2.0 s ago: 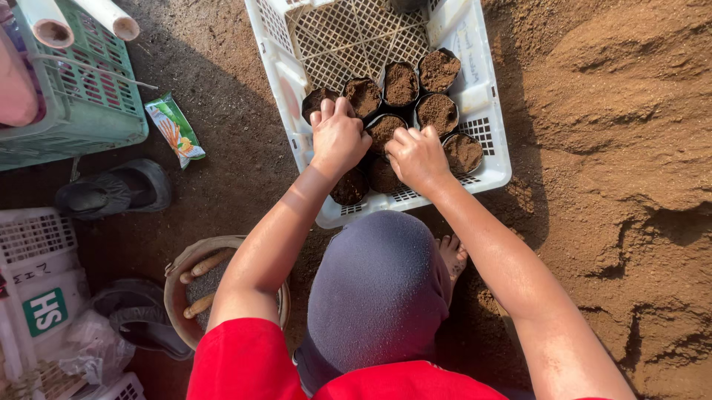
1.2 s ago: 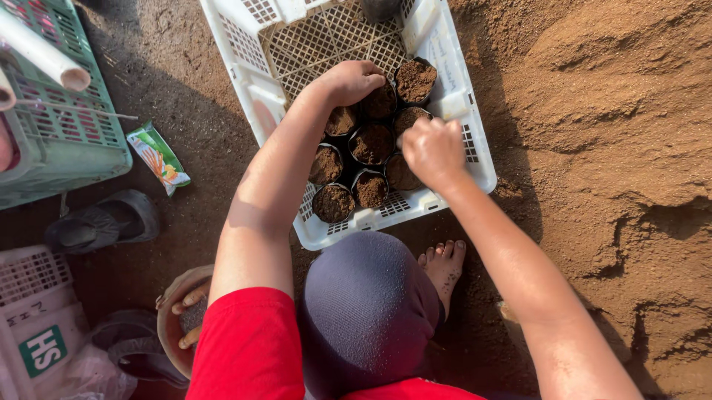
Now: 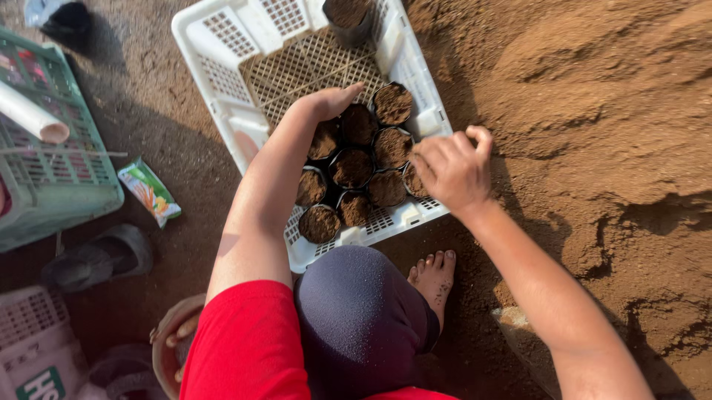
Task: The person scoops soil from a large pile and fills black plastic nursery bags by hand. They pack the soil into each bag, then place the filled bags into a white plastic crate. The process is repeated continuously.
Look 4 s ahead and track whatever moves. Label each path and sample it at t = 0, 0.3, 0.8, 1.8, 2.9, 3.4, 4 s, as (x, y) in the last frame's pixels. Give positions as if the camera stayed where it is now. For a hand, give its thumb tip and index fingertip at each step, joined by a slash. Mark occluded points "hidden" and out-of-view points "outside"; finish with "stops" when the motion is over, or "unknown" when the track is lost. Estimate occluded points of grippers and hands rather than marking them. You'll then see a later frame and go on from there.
left hand: (362, 84)/(346, 96) (404, 44)/(378, 49) outside outside outside outside outside
right hand: (411, 154)/(419, 151) (489, 199)/(498, 210) outside outside outside outside outside

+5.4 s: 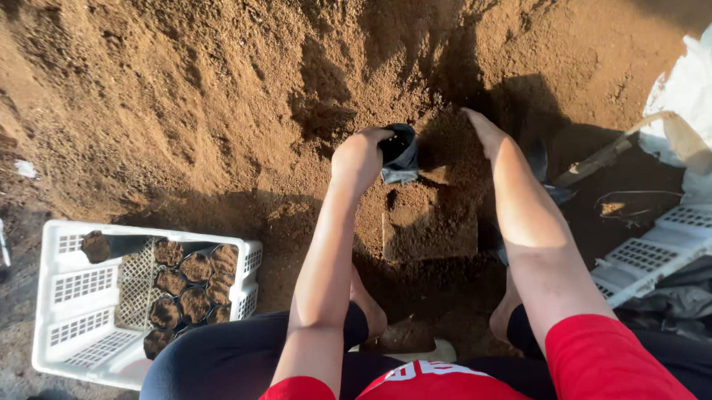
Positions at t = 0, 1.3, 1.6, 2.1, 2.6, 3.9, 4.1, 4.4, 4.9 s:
black plastic nursery bag: (398, 153) (397, 160) (401, 184) (403, 195) (394, 178) (412, 138) (398, 139) (408, 141) (411, 131)
left hand: (371, 149)/(389, 134) (373, 182)/(380, 152) (384, 193)/(398, 163) (387, 194)/(392, 167) (367, 157)/(371, 141) (314, 153)/(372, 113) (325, 140)/(411, 138) (304, 163)/(367, 108) (293, 155)/(371, 106)
right hand: (461, 110)/(458, 115) (393, 188)/(401, 154) (426, 130)/(430, 131) (397, 164)/(388, 165) (393, 178)/(412, 189) (403, 102)/(408, 104) (409, 148)/(401, 126) (407, 140)/(404, 131) (432, 166)/(454, 147)

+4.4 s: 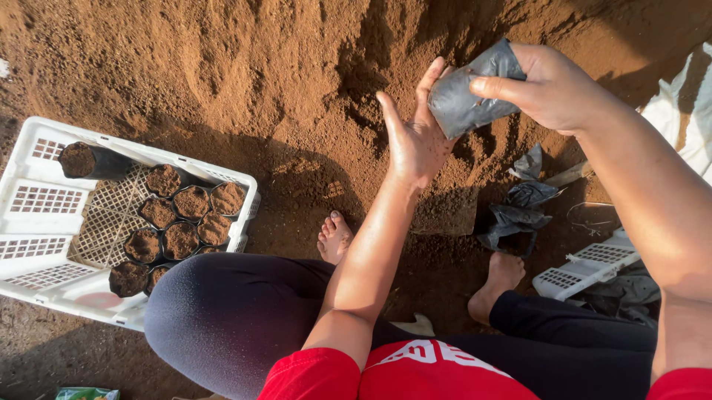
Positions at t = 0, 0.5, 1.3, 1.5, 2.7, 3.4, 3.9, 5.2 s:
black plastic nursery bag: (476, 90) (470, 89) (461, 178) (432, 174) (431, 166) stops
left hand: (377, 94)/(436, 59) (362, 88)/(439, 58) (423, 175)/(426, 172) (414, 127)/(419, 128) (427, 154)/(438, 149) (421, 161)/(411, 164) (421, 163)/(410, 165) (425, 170)/(444, 142)
right hand: (478, 87)/(472, 82) (485, 122)/(504, 110) (466, 179)/(479, 188) (416, 194)/(423, 182) (515, 104)/(503, 83) (463, 168)/(455, 158) (457, 193)/(469, 188) (455, 187)/(445, 171)

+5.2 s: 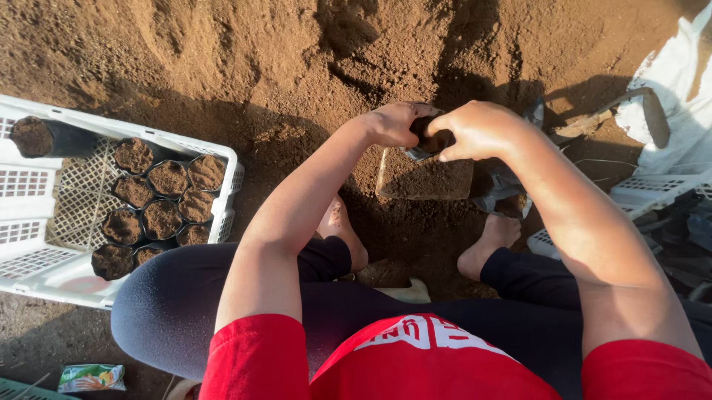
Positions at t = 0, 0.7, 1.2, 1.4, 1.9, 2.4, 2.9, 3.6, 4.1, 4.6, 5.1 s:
left hand: (414, 145)/(437, 111) (403, 135)/(400, 118) (403, 138)/(400, 141) (405, 132)/(395, 142) (397, 137)/(397, 143) (375, 150)/(372, 133) (399, 175)/(396, 158) (382, 95)/(354, 85) (423, 143)/(417, 140) (386, 127)/(385, 120) (396, 146)/(394, 136)
right hand: (447, 164)/(437, 145) (436, 142)/(449, 145) (456, 126)/(464, 145) (435, 127)/(442, 141) (433, 124)/(441, 136) (446, 142)/(441, 155) (413, 147)/(413, 138) (469, 98)/(465, 86) (489, 59)/(468, 59) (436, 107)/(436, 124) (445, 130)/(449, 143)

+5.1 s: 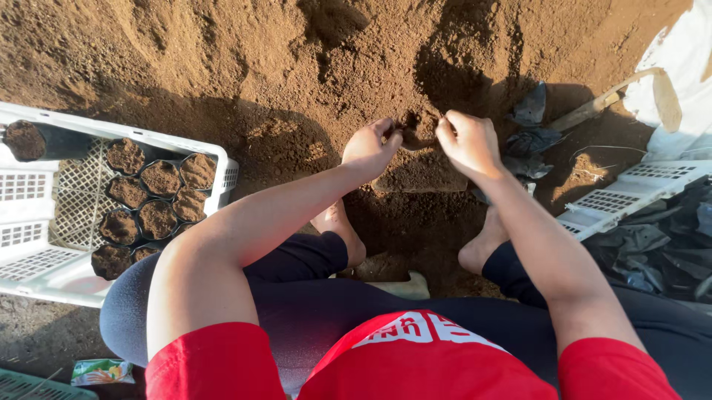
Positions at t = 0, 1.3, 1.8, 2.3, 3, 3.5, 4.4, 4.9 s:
black plastic nursery bag: (418, 130) (433, 89) (433, 93) (183, 27) (23, 209) (110, 196) (77, 181) (77, 181)
left hand: (392, 140)/(390, 130) (421, 112)/(399, 66) (442, 145)/(432, 59) (239, 90)/outside (31, 224)/(21, 223) (89, 205)/(90, 196) (74, 126)/(80, 108) (510, 125)/(506, 114)
right hand: (441, 123)/(446, 136) (472, 74)/(459, 85) (476, 74)/(441, 27) outside (22, 185)/(39, 182) (120, 188)/(131, 176) (166, 97)/(172, 87) (556, 115)/(565, 101)

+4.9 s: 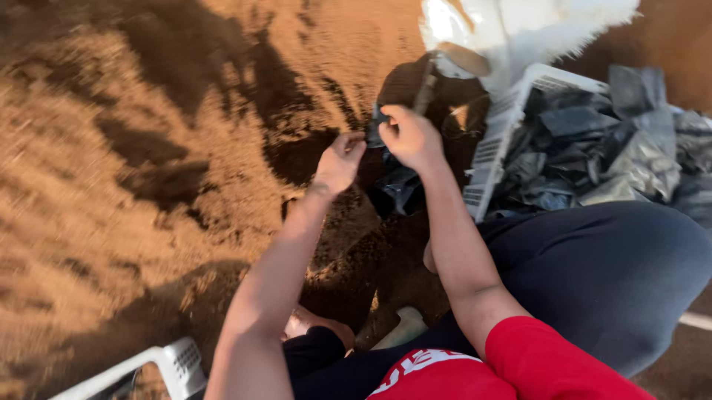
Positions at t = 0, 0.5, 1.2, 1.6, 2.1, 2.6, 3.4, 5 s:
black plastic nursery bag: hidden (594, 125) (364, 97) (291, 128) (248, 144) (252, 145) (212, 136) (271, 156)
left hand: (362, 146)/(359, 138) (451, 147)/(455, 140) (340, 129)/(330, 128) (289, 137)/(265, 142) (245, 153)/(204, 159) (242, 156)/(231, 176) (218, 147)/(186, 157) (245, 162)/(243, 144)
right hand: (384, 125)/(386, 112) (577, 129)/(588, 119) (376, 119)/(392, 88) (300, 140)/(321, 136) (261, 137)/(278, 129) (270, 134)/(286, 148) (248, 145)/(255, 125) unknown

